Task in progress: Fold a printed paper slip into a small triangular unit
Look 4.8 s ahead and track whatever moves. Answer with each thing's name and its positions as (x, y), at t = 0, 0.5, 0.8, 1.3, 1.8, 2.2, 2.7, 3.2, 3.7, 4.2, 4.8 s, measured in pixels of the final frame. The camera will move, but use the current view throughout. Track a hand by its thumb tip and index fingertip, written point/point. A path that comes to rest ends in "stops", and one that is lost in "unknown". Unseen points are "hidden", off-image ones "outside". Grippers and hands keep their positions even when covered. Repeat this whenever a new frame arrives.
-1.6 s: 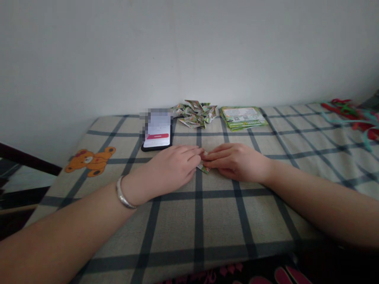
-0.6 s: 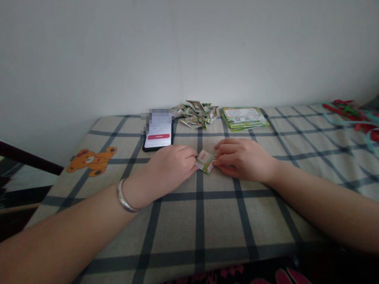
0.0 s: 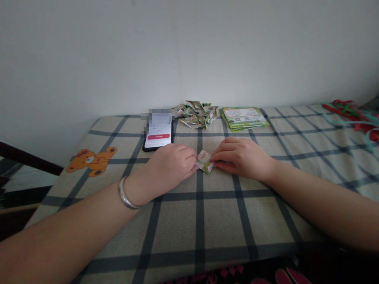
left hand: (199, 166)/(194, 163) (197, 164)/(192, 163) (196, 162)/(191, 163) (194, 160)/(190, 164) (196, 158)/(191, 163) (195, 157)/(190, 161) (195, 155)/(191, 155) (195, 153)/(192, 154) (197, 159)/(200, 156) (195, 165)/(204, 158) (188, 164)/(200, 161)
right hand: (216, 166)/(212, 163) (215, 165)/(209, 163) (214, 161)/(213, 163) (215, 159)/(215, 161) (213, 156)/(217, 158) (211, 156)/(216, 158) (207, 155)/(214, 158) (207, 154)/(215, 157) (210, 153)/(216, 155) (214, 161)/(208, 161) (219, 160)/(210, 163)

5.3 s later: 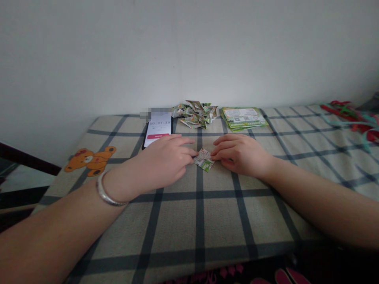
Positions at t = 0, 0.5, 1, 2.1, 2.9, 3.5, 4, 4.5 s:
left hand: (186, 164)/(194, 164) (185, 165)/(195, 161) (186, 164)/(195, 168) (199, 160)/(202, 150) (200, 152)/(201, 152) (201, 155)/(200, 155) (200, 163)/(201, 166) (196, 160)/(202, 163)
right hand: (220, 159)/(210, 162) (222, 160)/(214, 162) (226, 160)/(217, 161) (214, 161)/(211, 158) (214, 154)/(214, 155) (219, 157)/(216, 160) (217, 168)/(209, 163) (220, 161)/(207, 157)

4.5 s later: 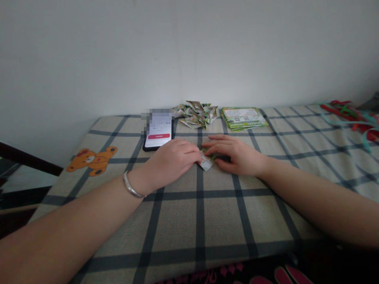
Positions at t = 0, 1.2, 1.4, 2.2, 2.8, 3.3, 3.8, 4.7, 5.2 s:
left hand: (196, 160)/(202, 163) (198, 161)/(195, 159) (197, 159)/(194, 160) (199, 156)/(193, 160) (196, 156)/(194, 159) (195, 156)/(191, 157) (195, 155)/(192, 154) (198, 161)/(203, 160) (197, 162)/(202, 161)
right hand: (219, 161)/(206, 157) (215, 160)/(211, 157) (214, 158)/(211, 158) (216, 157)/(214, 160) (210, 153)/(209, 155) (207, 153)/(206, 154) (206, 153)/(206, 154) (214, 158)/(209, 158) (218, 159)/(208, 160)

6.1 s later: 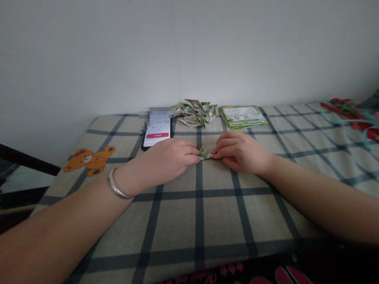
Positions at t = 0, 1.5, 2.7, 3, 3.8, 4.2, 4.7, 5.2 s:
green and white printed paper slip: (205, 154) (204, 154) (200, 156) (201, 155) (202, 151) (204, 153) (204, 149) (202, 146)
left hand: (191, 162)/(199, 162) (186, 164)/(196, 165) (195, 159)/(200, 158) (197, 154)/(202, 153) (197, 154)/(199, 138) (198, 151)/(201, 148) stops
right hand: (222, 157)/(212, 160) (223, 155)/(215, 159) (211, 158)/(207, 157) (210, 158)/(205, 159) (209, 158)/(204, 156) (209, 160)/(205, 150) (206, 157)/(204, 145) (204, 155)/(204, 146)

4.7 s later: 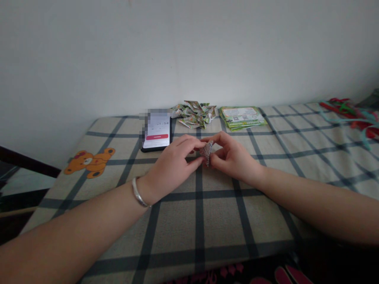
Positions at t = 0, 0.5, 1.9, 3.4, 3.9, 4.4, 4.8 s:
green and white printed paper slip: (207, 152) (205, 149) (204, 157) (205, 163) (204, 161) (205, 159) (207, 157)
left hand: (201, 156)/(206, 148) (202, 156)/(205, 149) (200, 158)/(203, 151) (199, 164)/(207, 163) (199, 161)/(204, 153) (202, 160)/(202, 154) (204, 159)/(203, 149)
right hand: (209, 160)/(207, 148) (207, 158)/(207, 149) (212, 157)/(204, 153) (207, 169)/(208, 163) (204, 170)/(207, 153) (206, 170)/(207, 156) (206, 163)/(207, 161)

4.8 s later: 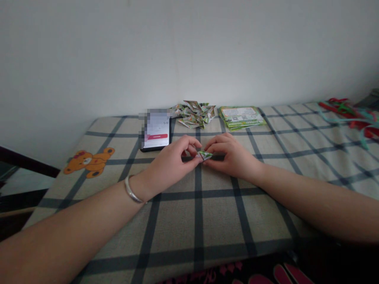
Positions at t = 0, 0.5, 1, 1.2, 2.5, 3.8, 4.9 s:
left hand: (201, 158)/(201, 149) (204, 160)/(199, 164) (204, 158)/(199, 158) (205, 162)/(195, 162) (199, 155)/(198, 157) (200, 159)/(201, 161) (195, 153)/(201, 153)
right hand: (204, 163)/(205, 160) (204, 162)/(207, 163) (206, 156)/(211, 162) (206, 154)/(213, 160) (207, 157)/(205, 158) (210, 161)/(208, 162) (215, 156)/(207, 156)

